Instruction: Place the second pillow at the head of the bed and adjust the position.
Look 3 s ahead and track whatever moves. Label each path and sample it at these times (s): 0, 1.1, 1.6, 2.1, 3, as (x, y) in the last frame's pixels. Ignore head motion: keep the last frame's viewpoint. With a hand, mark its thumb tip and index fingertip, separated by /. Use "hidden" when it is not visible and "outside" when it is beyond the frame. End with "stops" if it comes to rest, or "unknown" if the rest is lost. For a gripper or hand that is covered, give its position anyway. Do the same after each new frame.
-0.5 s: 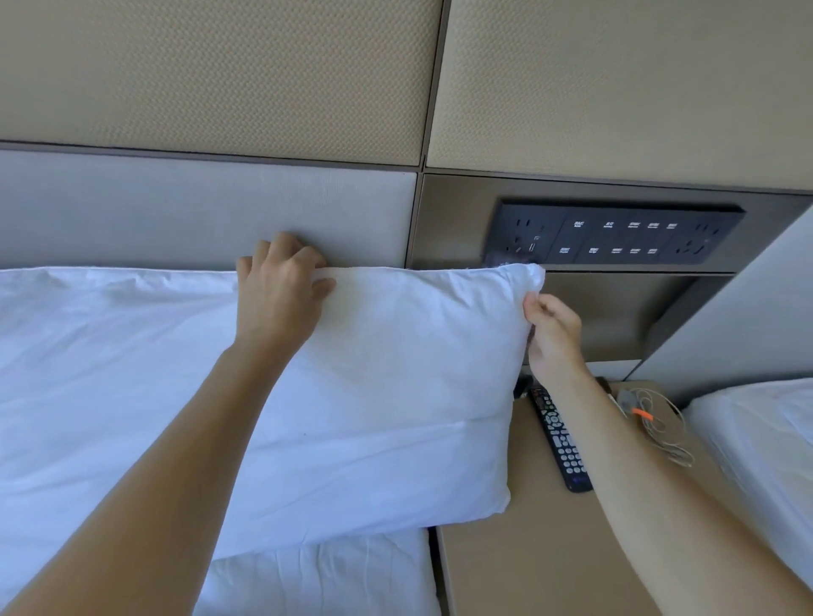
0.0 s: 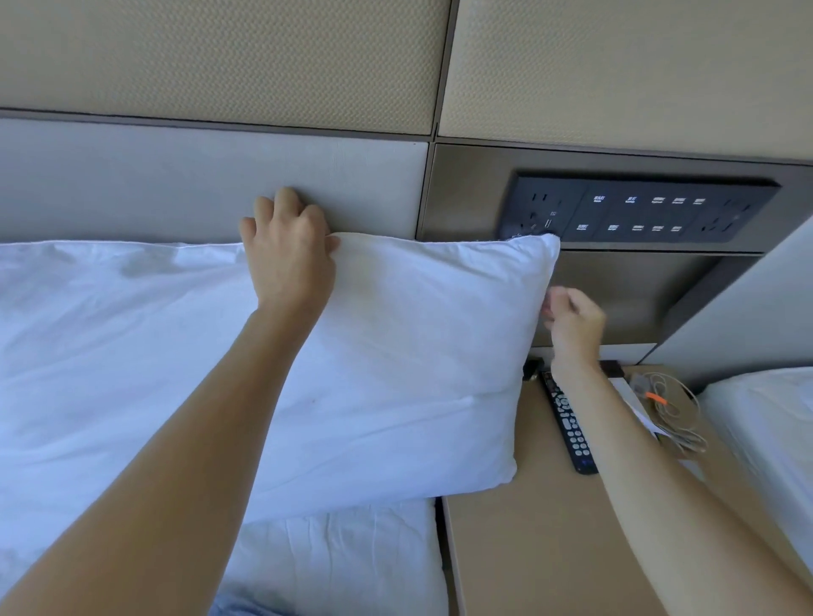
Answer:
white pillow: (280, 378) (279, 379) (268, 383) (259, 385) (260, 369)
left hand: (320, 240)/(308, 241) (304, 226)/(301, 236) (300, 229)/(293, 239) (193, 220)/(192, 237) outside
right hand: (553, 297)/(539, 303) (538, 312)/(524, 319) (535, 274)/(537, 296) (555, 261)/(552, 261) (197, 263)/(197, 244)

